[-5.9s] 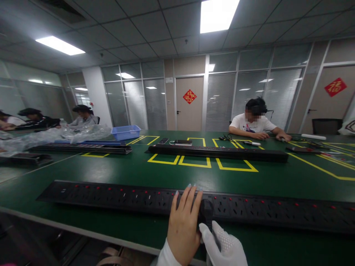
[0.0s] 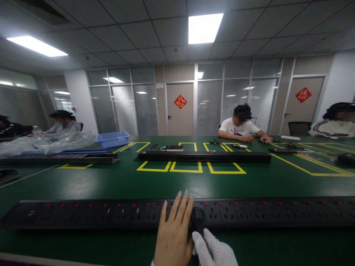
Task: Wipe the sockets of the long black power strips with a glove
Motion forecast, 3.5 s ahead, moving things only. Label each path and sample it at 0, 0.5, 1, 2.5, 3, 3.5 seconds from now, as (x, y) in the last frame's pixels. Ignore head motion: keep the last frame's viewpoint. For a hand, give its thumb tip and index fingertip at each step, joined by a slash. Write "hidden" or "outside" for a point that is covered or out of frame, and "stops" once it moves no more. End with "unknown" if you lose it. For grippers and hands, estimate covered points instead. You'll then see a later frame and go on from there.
black power plug with cord: hidden (198, 217) (198, 217) hidden hidden (216, 218)
left hand: (188, 224)/(194, 198) (193, 224)/(195, 198) (188, 224)/(194, 198) (194, 222)/(195, 199) (200, 224)/(195, 199) (200, 225)/(195, 200)

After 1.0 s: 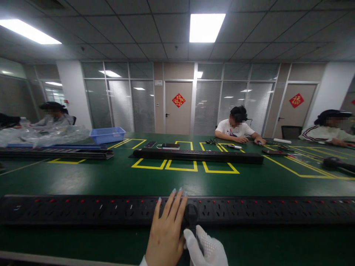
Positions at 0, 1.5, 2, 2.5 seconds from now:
black power plug with cord: (191, 214) hidden hidden (209, 214)
left hand: (181, 221)/(188, 196) (187, 219)/(189, 196) (193, 221)/(189, 197) (193, 221)/(189, 197)

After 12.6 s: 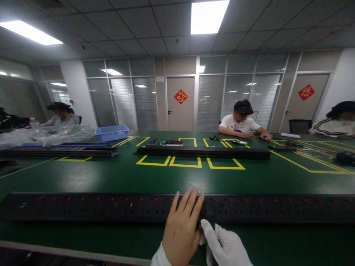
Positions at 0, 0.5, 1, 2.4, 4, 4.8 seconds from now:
black power plug with cord: (208, 211) (208, 212) (209, 214) (209, 211) (212, 217) (228, 210)
left hand: (191, 219)/(205, 196) (192, 220)/(205, 196) (192, 219)/(205, 196) (193, 219)/(205, 197) (196, 218)/(205, 198) (200, 216)/(206, 197)
right hand: (205, 222)/(200, 237) (205, 222)/(198, 234) (207, 221)/(201, 237) (203, 223)/(211, 242) (215, 230)/(219, 229) (232, 207)/(231, 231)

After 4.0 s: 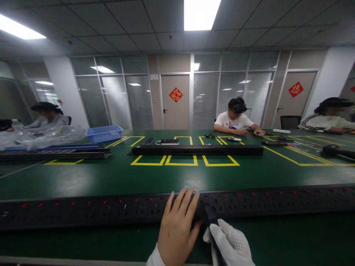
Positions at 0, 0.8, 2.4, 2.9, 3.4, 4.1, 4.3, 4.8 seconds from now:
black power plug with cord: (207, 212) (222, 205) hidden hidden (202, 209) (203, 208) stops
right hand: (210, 225)/(214, 224) (226, 202)/(225, 225) unknown

